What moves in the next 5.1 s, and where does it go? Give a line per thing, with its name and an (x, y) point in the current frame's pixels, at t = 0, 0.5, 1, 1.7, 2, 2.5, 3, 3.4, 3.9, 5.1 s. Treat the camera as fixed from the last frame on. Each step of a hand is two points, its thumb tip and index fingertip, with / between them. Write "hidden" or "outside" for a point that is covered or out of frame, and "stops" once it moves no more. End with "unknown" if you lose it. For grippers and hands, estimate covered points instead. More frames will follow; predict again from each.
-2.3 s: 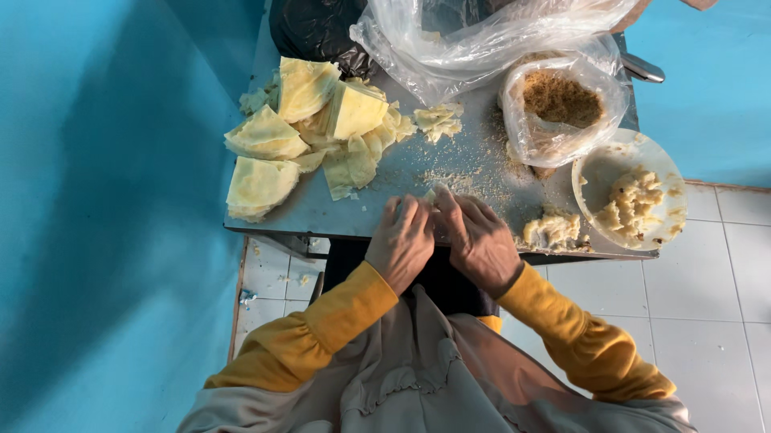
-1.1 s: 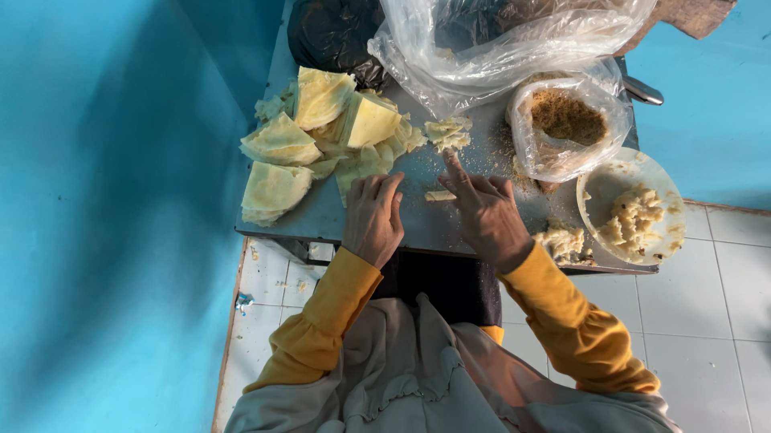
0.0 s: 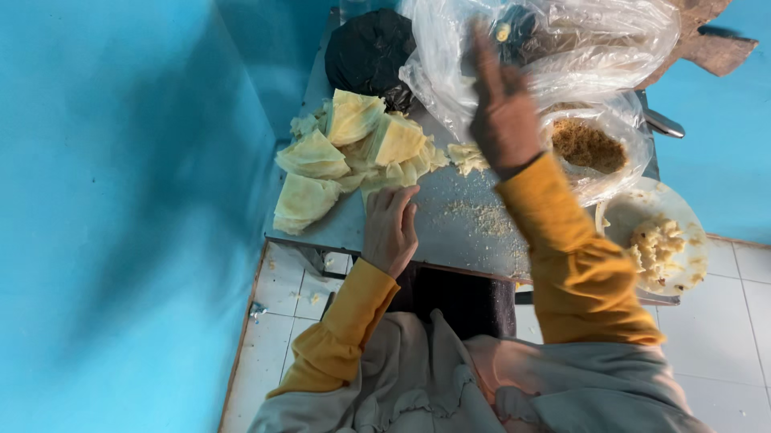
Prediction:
small rolled pastry wrapper: (502, 32) (473, 66) stops
stack of yellow pastry wrappers: (399, 140) (399, 140) (395, 137) (396, 149) (406, 135) (422, 195) (449, 225) (442, 241) (442, 252) (375, 182)
left hand: (411, 207)/(416, 187) (400, 200)/(397, 178) (403, 159)/(378, 107) (404, 161)/(383, 103) (405, 162)/(381, 108) (376, 163)/(417, 137) (409, 224)/(428, 213) (422, 243)/(431, 239) (450, 260)/(445, 244) (445, 271)/(448, 254)
right hand: (486, 83)/(477, 25) (400, 152)/(388, 90) (401, 161)/(390, 75) (396, 170)/(377, 88) (401, 148)/(417, 51) (434, 198)/(467, 123) (461, 232)/(494, 165) (457, 259)/(486, 210) (470, 268)/(497, 219) (572, 271)/(561, 242)

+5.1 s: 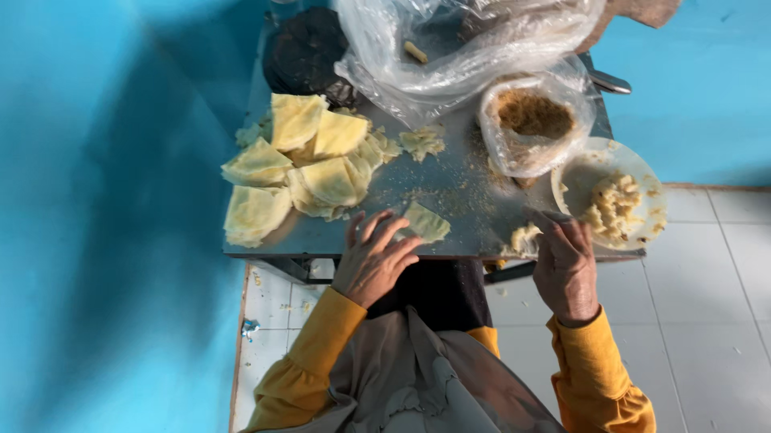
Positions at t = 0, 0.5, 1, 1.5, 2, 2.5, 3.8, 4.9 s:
left hand: (417, 260)/(417, 242) (410, 262)/(411, 245) (412, 258)/(415, 243) (412, 258)/(416, 244) (410, 260)/(415, 246) (403, 240)/(389, 230) (407, 253)/(416, 233) (417, 236)/(417, 230)
right hand: (539, 241)/(523, 214) (549, 275)/(524, 237) (452, 239)/(426, 215) (455, 228)/(435, 213) (520, 120)/(509, 109) (522, 103)/(530, 85) (457, 232)/(449, 206) (445, 228)/(428, 192)

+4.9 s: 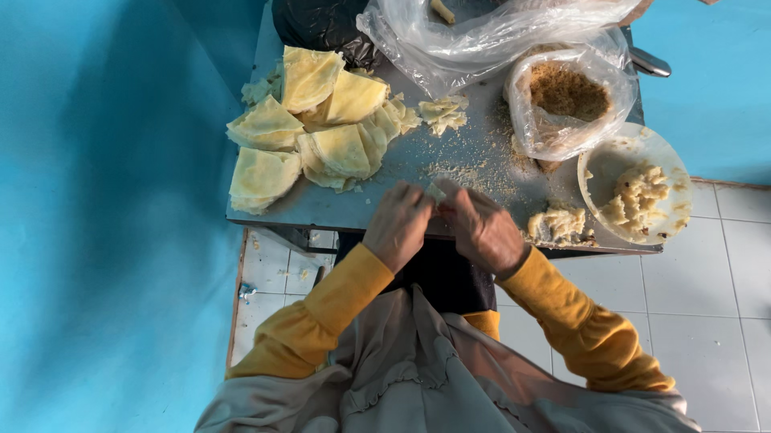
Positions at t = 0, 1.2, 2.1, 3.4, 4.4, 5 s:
thin pastry wrapper: hidden hidden hidden hidden (475, 108) (394, 142)
left hand: (427, 214)/(427, 207) (428, 224)/(419, 201) (343, 183)/(333, 160) (418, 224)/(427, 209) (423, 223)/(428, 207) (423, 207)/(423, 198)
right hand: (458, 207)/(445, 169) (453, 213)/(442, 178) (390, 132)/(372, 86) (446, 194)/(445, 155) (490, 97)/(504, 69) (457, 196)/(457, 175)

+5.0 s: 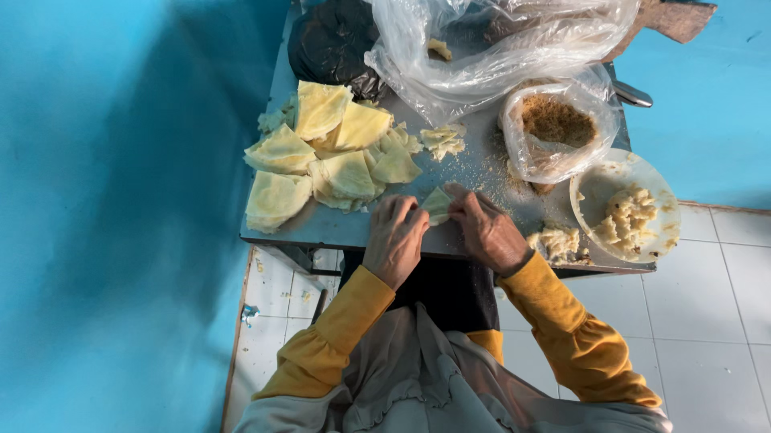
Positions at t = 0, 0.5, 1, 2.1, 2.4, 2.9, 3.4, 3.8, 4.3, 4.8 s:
thin pastry wrapper: (436, 207) (446, 220) stops
clear bottle with black cap: outside outside outside outside (394, 235) (592, 422) hidden hidden hidden hidden
left hand: (425, 227)/(425, 218) (425, 229)/(426, 218) (387, 130)/(366, 153) outside (413, 265)/(390, 219) (543, 427)/(576, 387) (476, 378)/(489, 358) (469, 339)/(482, 331) stops
right hand: (457, 217)/(457, 197) (470, 211)/(471, 177) (462, 213)/(471, 184) (454, 235)/(465, 213) (461, 283)/(460, 265) (531, 371)/(508, 346) (531, 396)/(512, 371) (521, 397)/(504, 373) (523, 399)/(507, 375) (527, 400)/(510, 376)

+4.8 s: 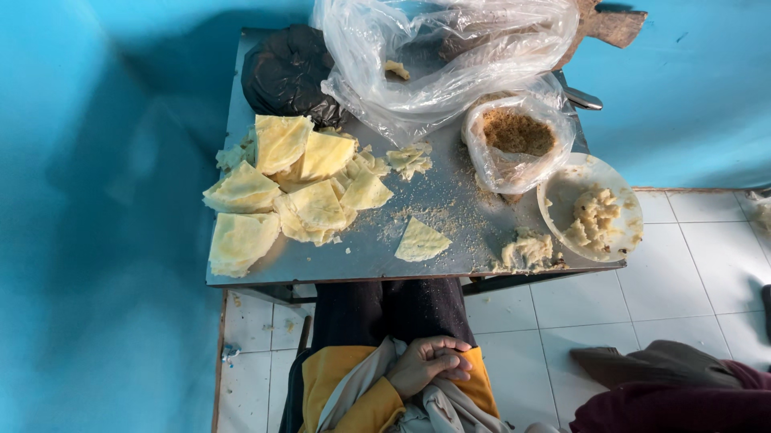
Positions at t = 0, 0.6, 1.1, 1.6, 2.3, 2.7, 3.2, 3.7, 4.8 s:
left hand: (462, 354)/(474, 343) (465, 361)/(475, 349) (411, 273)/(413, 252) (410, 275)/(413, 256) (409, 274)/(414, 256) (405, 268)/(403, 254) (404, 256)/(395, 251) (402, 251)/(396, 250) (414, 258)/(418, 241)
right hand: (522, 407)/(503, 384) (526, 397)/(505, 377) (534, 288)/(507, 253) (497, 256)/(464, 244) (460, 241)/(438, 237) (488, 135)/(503, 108) (438, 216)/(440, 211) (445, 236)/(447, 227) (443, 248)/(428, 218)

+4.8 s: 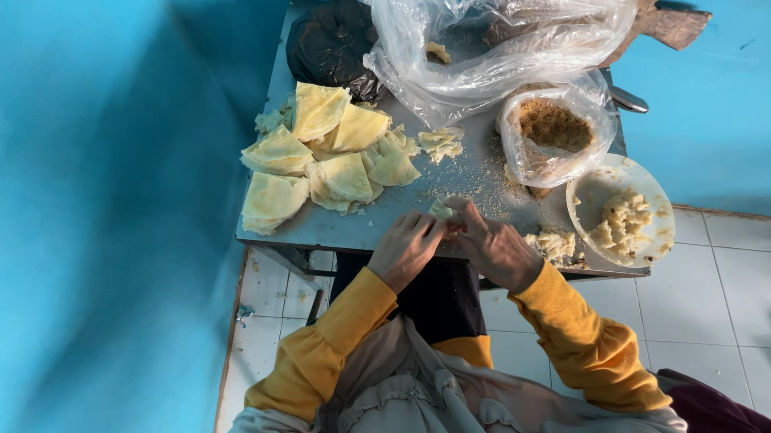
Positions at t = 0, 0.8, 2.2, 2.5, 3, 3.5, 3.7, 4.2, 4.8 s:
thin pastry wrapper: (441, 212) (437, 213) (440, 214) (438, 200) (489, 45) hidden hidden hidden hidden
thin pastry wrapper: (394, 168) (394, 168) (394, 168) (394, 168) (394, 168) (394, 168) (397, 168) (437, 223) (439, 232)
left hand: (433, 241)/(439, 225) (431, 218)/(431, 211) (437, 242)/(423, 219) (411, 193)/(396, 163) (381, 179)/(383, 178) (372, 182)/(384, 164) (374, 183)/(387, 163) (423, 248)/(420, 236) (420, 254)/(422, 240)
right hand: (463, 234)/(452, 203) (444, 222)/(437, 181) (455, 234)/(450, 196) (459, 212)/(445, 160) (510, 65)/(514, 18) (417, 170)/(418, 148) (413, 184)/(409, 153) (470, 233)/(470, 201) (553, 273)/(529, 238)

